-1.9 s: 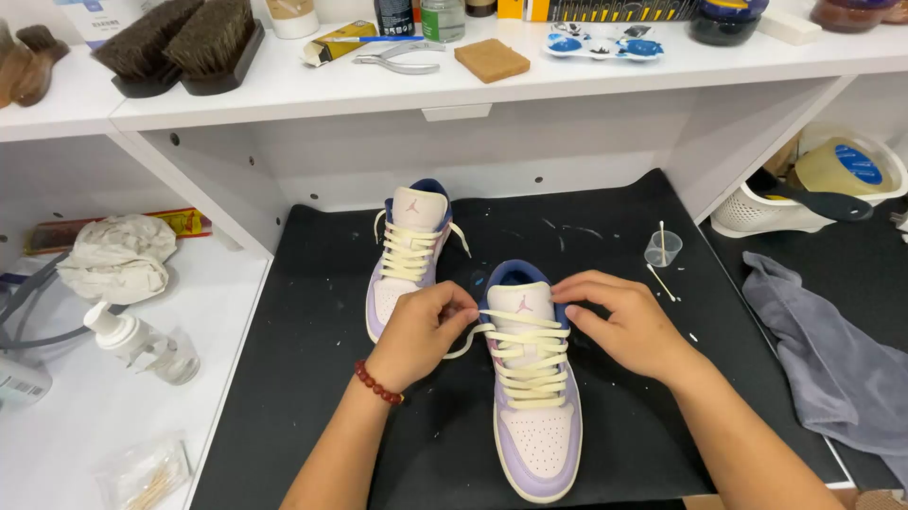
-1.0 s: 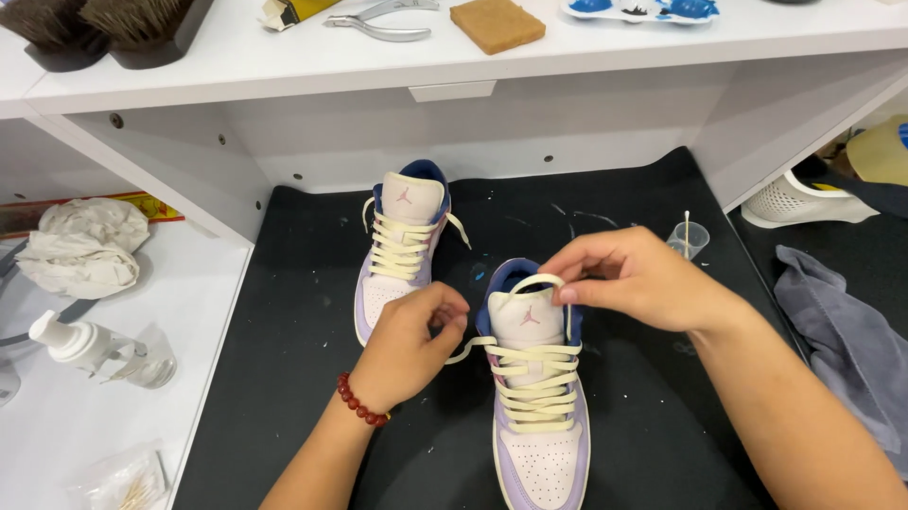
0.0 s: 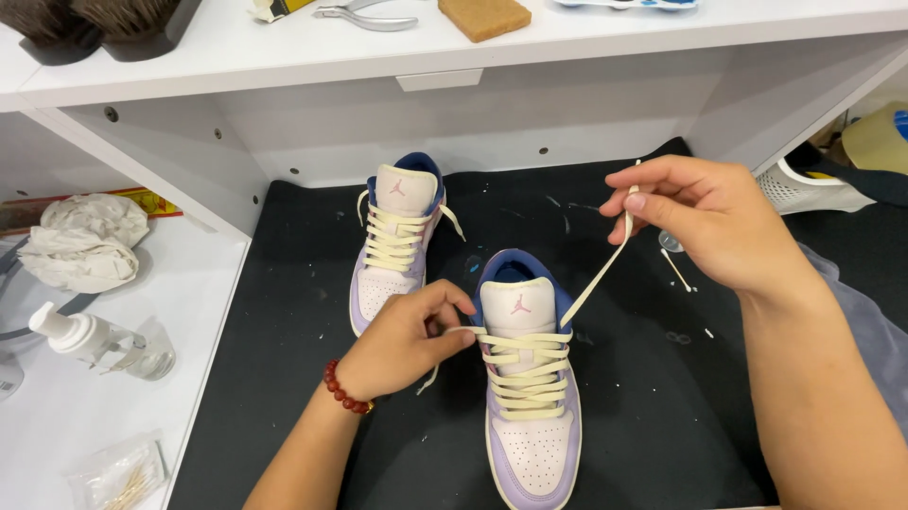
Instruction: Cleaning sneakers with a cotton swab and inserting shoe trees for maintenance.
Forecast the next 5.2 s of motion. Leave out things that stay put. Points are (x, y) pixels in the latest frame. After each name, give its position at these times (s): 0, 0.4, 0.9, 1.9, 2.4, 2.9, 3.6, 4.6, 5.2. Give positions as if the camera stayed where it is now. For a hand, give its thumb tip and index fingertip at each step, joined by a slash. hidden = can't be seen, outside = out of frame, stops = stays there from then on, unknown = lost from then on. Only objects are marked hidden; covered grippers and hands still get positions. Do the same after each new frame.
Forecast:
lavender and white sneaker: (529, 380) (541, 385) (556, 394) (532, 428) (556, 410) (555, 431) (544, 463) (538, 441) (532, 458)
left hand: (471, 338)/(470, 320) (546, 317)/(537, 282) (555, 380)/(556, 361) (512, 406)/(522, 398) (543, 407)/(561, 383) (575, 436)/(584, 410) (547, 436)/(524, 411) (488, 484)/(491, 473) outside/(480, 509)
right hand: (633, 198)/(612, 183) (629, 195)/(625, 121) (623, 177)/(613, 179) (558, 363)/(526, 334) (601, 419)/(604, 396) (622, 437)/(601, 403) (582, 464)/(566, 448) (585, 482)/(581, 457) outside/(543, 495)

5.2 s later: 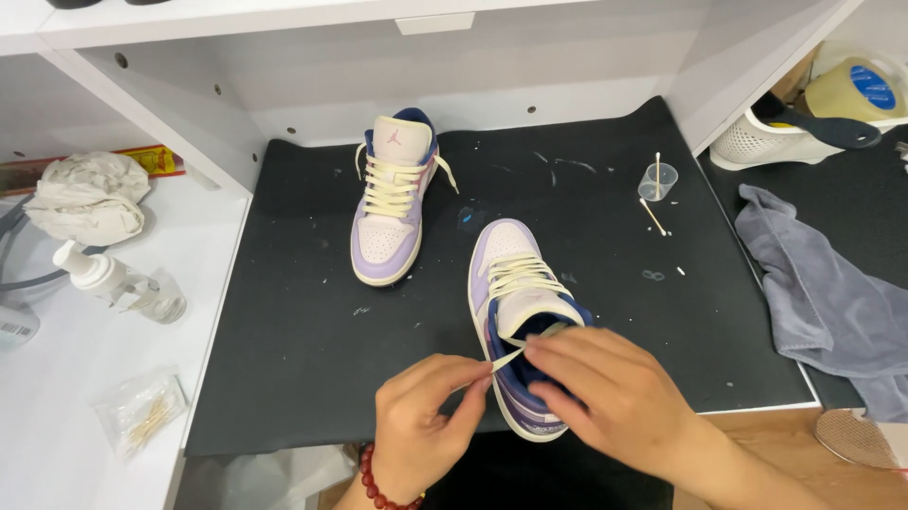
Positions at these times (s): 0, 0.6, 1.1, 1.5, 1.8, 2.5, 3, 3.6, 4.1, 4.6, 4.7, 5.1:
lavender and white sneaker: (525, 323) (533, 334) (537, 332) (533, 327) (530, 328) (533, 321) (526, 320) (518, 318) (507, 321) (509, 302) (513, 304) (516, 311)
left hand: (483, 378)/(484, 365) (497, 347)/(497, 316) (516, 304)/(514, 291) (514, 305)/(511, 292) (513, 305)/(514, 289) (498, 325)/(501, 314) (498, 347)/(494, 318) (503, 350)/(489, 311) (516, 380)/(498, 365) (547, 389)/(523, 382) (554, 388)/(529, 379) (516, 338)/(510, 323)
right hand: (537, 390)/(535, 347) (558, 349)/(543, 330) (555, 334)/(554, 323) (544, 345)/(542, 330) (548, 325)/(551, 315) (529, 327)/(530, 325) (520, 335)/(517, 329) (517, 335)/(513, 325) (523, 339)/(517, 330) (555, 326)/(546, 317) (568, 322)/(557, 313) (540, 331)/(530, 319)

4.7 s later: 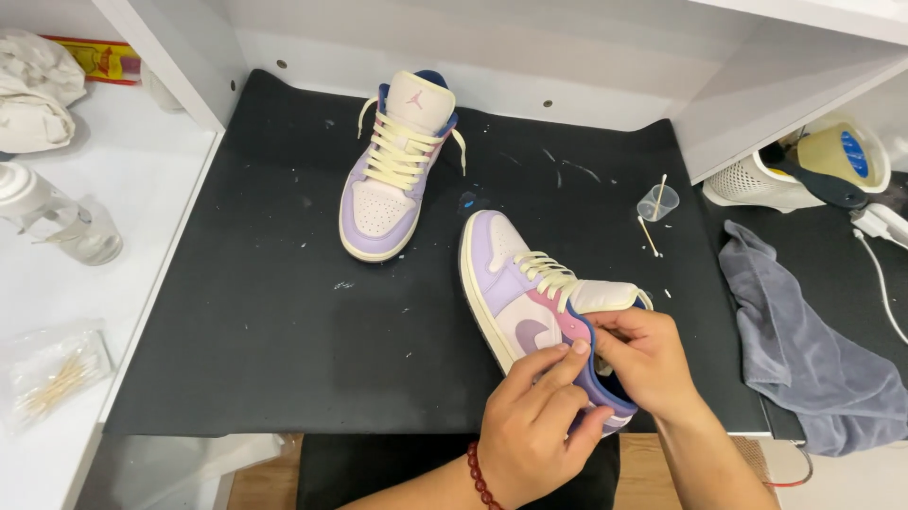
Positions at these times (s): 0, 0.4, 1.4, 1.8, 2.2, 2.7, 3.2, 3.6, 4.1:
lavender and white sneaker: (542, 309) (554, 319) (585, 328) (585, 331) (581, 333) (574, 336) stops
left hand: (600, 409)/(576, 399) (562, 352)/(558, 335) (518, 358)/(516, 358) (497, 372)/(495, 368) (510, 375)/(505, 366) (519, 356)/(522, 354) (501, 361)/(502, 363) (489, 368)/(492, 372) (523, 371)/(506, 344)
right hand: (589, 331)/(577, 320) (571, 341)/(560, 327) (605, 355)/(610, 335) (629, 351)/(638, 320) (639, 355)/(648, 335) (628, 357)/(625, 351) (627, 352)/(639, 324) (630, 338)/(636, 321) (627, 353)/(622, 337)

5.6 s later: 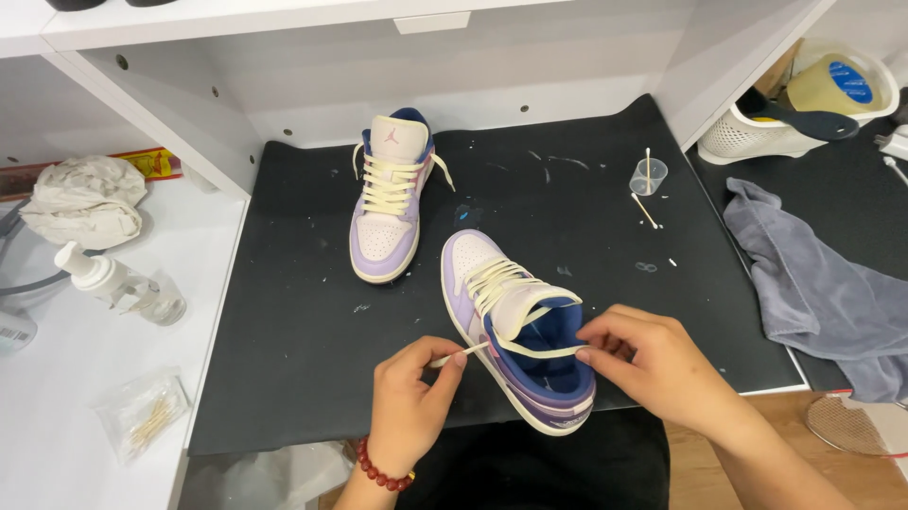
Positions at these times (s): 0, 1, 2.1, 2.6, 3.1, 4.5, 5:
lavender and white sneaker: (514, 329) (543, 303) (555, 322) (551, 322) (546, 324) (537, 321) (538, 323)
left hand: (460, 354)/(458, 352) (606, 370)/(599, 353) (566, 301)/(557, 303) (586, 306)/(579, 300) (562, 309)/(566, 302) (532, 305)/(546, 275) (541, 321)/(534, 278)
right hand: (580, 355)/(580, 341) (591, 324)/(597, 307) (582, 277)/(575, 271) (589, 292)/(577, 275) (591, 298)/(578, 282) (652, 264)/(638, 267) (601, 274)/(581, 278)

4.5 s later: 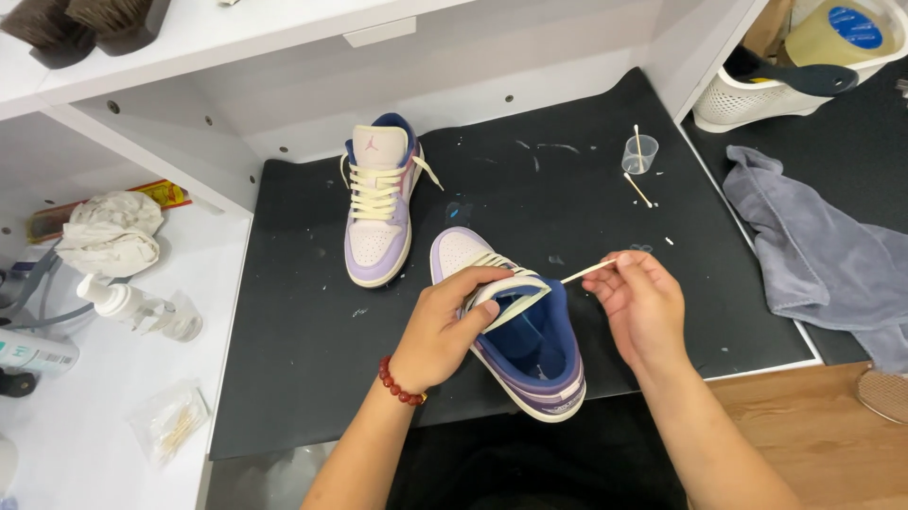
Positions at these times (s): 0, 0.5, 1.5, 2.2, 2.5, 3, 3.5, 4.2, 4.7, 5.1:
lavender and white sneaker: (508, 320) (509, 323) (501, 322) (473, 290) (474, 290) (472, 281) (474, 245) (498, 190) (474, 164) (476, 182)
small clear plastic cup: (638, 154) (638, 154) (638, 154) (638, 154) (638, 154) (638, 154) (638, 154) (638, 154) (638, 154) (629, 135)
wooden cotton swab: (638, 147) (638, 147) (638, 147) (638, 147) (638, 147) (638, 147) (638, 147) (638, 147) (638, 147) (628, 126)
left hand: (492, 306)/(507, 275) (502, 321)/(494, 279) (464, 382)/(440, 314) (492, 378)/(424, 303) (491, 374)/(423, 304) (479, 370)/(421, 295) (426, 348)/(404, 264) (454, 258)/(443, 186) (474, 235)/(436, 181) (485, 266)/(450, 183)
right hand: (627, 256)/(614, 259) (575, 269)/(558, 275) (537, 256)/(516, 248) (481, 235)/(489, 243) (484, 223)/(484, 237) (543, 173)/(508, 189) (562, 191)/(549, 149) (587, 156)/(572, 131) (542, 159)/(543, 129) (609, 143)/(629, 98)

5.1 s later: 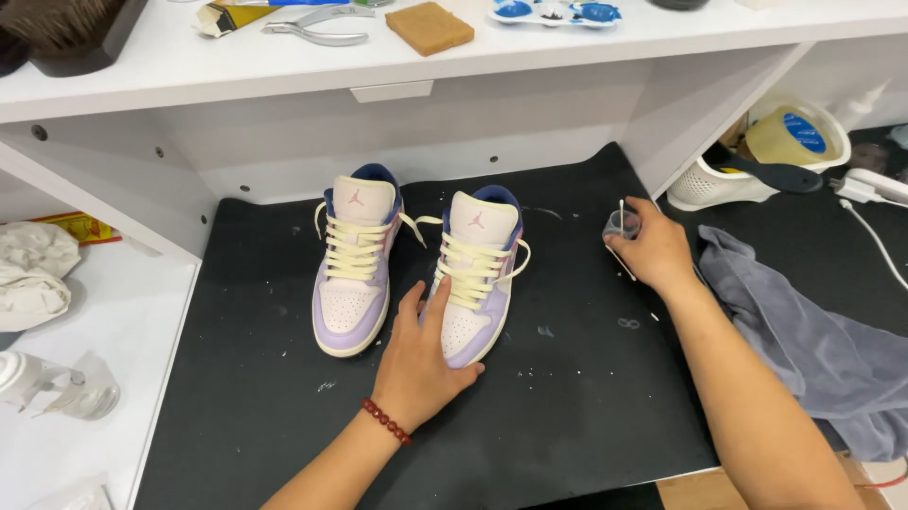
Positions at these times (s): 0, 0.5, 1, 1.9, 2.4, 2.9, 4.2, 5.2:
small clear plastic cup: (621, 227) (523, 349) (514, 349) (508, 346) (500, 341) (498, 358) (499, 374) (616, 237)
wooden cotton swab: (621, 218) (525, 358) (527, 359) (545, 347) (543, 345) (559, 337) (566, 291) (623, 218)
left hand: (478, 374)/(446, 275) (529, 382)/(506, 319) (506, 358)/(498, 321) (500, 361)/(494, 322) (488, 358)/(489, 317) (504, 382)/(490, 336) (440, 327)/(434, 334) (456, 435)/(443, 451)
right hand: (607, 237)/(629, 194) (529, 377)/(523, 300) (539, 376)/(547, 350) (558, 346)/(564, 339) (559, 346)/(562, 332) (578, 330)/(580, 339) (585, 295)/(579, 295) (642, 216)/(642, 222)

